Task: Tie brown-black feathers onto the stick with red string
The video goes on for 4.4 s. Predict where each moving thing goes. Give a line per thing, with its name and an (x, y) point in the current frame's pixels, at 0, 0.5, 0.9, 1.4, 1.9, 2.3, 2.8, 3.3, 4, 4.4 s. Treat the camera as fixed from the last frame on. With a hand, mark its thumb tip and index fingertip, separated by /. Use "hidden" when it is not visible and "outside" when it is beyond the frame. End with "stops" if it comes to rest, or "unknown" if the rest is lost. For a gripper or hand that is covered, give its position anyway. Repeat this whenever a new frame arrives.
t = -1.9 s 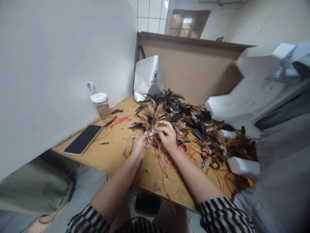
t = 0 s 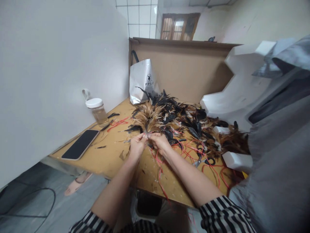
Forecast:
right hand: (148, 135)/(150, 138) (147, 135)/(149, 137) (148, 133)/(152, 138) (150, 134)/(152, 137) (149, 133)/(152, 137) (151, 132)/(153, 136) (148, 135)/(151, 138) (147, 134)/(152, 136) (181, 126)/(177, 124) (181, 128)/(180, 129)

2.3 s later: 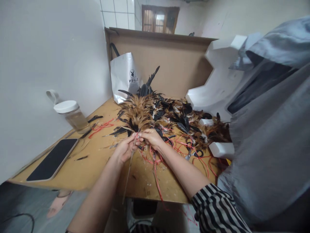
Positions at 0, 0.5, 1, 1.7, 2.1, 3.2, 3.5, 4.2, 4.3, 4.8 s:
brown feather tuft: hidden hidden hidden (165, 123) (167, 121) (152, 116) (139, 125) (138, 127) (138, 127) hidden
left hand: (137, 135)/(140, 135) (138, 139)/(137, 139) (138, 138)/(138, 140) (136, 137)/(137, 140) (137, 137)/(137, 140) (136, 137)/(137, 140) (136, 136)/(136, 143) (135, 135)/(137, 142) (137, 136)/(138, 143) (134, 135)/(134, 142)
right hand: (138, 134)/(141, 137) (136, 137)/(139, 139) (135, 136)/(140, 138) (169, 123)/(166, 121) (170, 125)/(169, 125) (152, 124)/(153, 124) (139, 133)/(142, 134) (136, 137)/(139, 139) (136, 137)/(139, 138) (135, 137)/(137, 137)

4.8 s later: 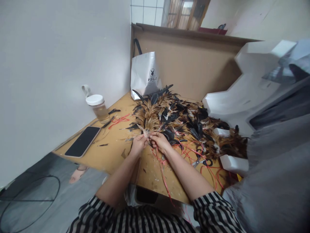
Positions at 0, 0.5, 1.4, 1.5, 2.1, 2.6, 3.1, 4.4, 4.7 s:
left hand: (149, 134)/(148, 140) (147, 135)/(148, 138) (151, 139)/(152, 134) (151, 138)/(151, 133) (148, 137)/(146, 145) (148, 138)/(148, 144) unknown
right hand: (149, 136)/(150, 135) (149, 138)/(148, 141) (150, 134)/(153, 138) (150, 134)/(153, 138) (147, 137)/(150, 141) (148, 136)/(150, 140) (149, 136)/(150, 139) (181, 126)/(182, 126) (178, 128)/(178, 126)

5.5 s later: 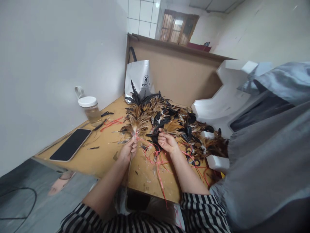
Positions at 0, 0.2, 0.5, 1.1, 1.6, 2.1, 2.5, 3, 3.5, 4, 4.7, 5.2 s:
brown feather tuft: (171, 127) (169, 126) (155, 123) (142, 133) (141, 134) (173, 122) hidden hidden hidden hidden hidden hidden
small brown feather tuft: hidden hidden hidden hidden hidden hidden hidden (167, 126) (170, 122) (172, 122) (204, 132) hidden
right hand: (162, 135)/(161, 130) (162, 134)/(163, 131) (157, 136)/(159, 131) (150, 139)/(151, 136) (148, 139)/(150, 138) (178, 131)/(180, 129) (178, 130)/(178, 129) (169, 130)/(170, 132) (171, 128)/(172, 128) (171, 127)/(173, 128) (207, 127)/(210, 127) (172, 138)/(174, 139)

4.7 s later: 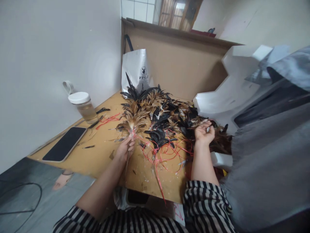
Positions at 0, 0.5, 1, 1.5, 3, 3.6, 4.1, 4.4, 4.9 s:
small dark brown feather tuft: hidden (168, 133) (166, 131) (168, 121) hidden hidden hidden hidden hidden
right hand: (210, 123)/(212, 122) (171, 135)/(173, 136) (168, 136)/(170, 136) (174, 123)/(175, 124) (162, 121)/(158, 118) (168, 120)/(165, 118) (152, 117)/(154, 117) (157, 116)/(156, 116) (156, 123)/(159, 123)

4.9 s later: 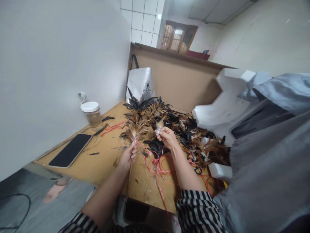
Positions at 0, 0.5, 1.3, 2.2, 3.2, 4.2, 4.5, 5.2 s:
stick with brown-black feathers tied on: (136, 126) (138, 127) (139, 127) stops
red string: (157, 166) (157, 166) (157, 166) (157, 166) (151, 170) (150, 170) stops
brown feather tuft with white base: (160, 126) (144, 139) (154, 136) (143, 134) (141, 135) hidden hidden hidden
left hand: (136, 143)/(135, 144) (137, 143)/(136, 145) (139, 144)/(138, 147) (140, 144)/(141, 146) (139, 144)/(139, 149) (140, 146)/(140, 148) (139, 147)/(140, 145) (139, 151)/(140, 141)
right hand: (159, 133)/(161, 133) (146, 147)/(144, 149) (150, 137)/(152, 139) (141, 139)/(143, 140) (137, 143)/(141, 146) (138, 146)/(141, 148) (138, 146)/(139, 148) (137, 144)/(140, 148)

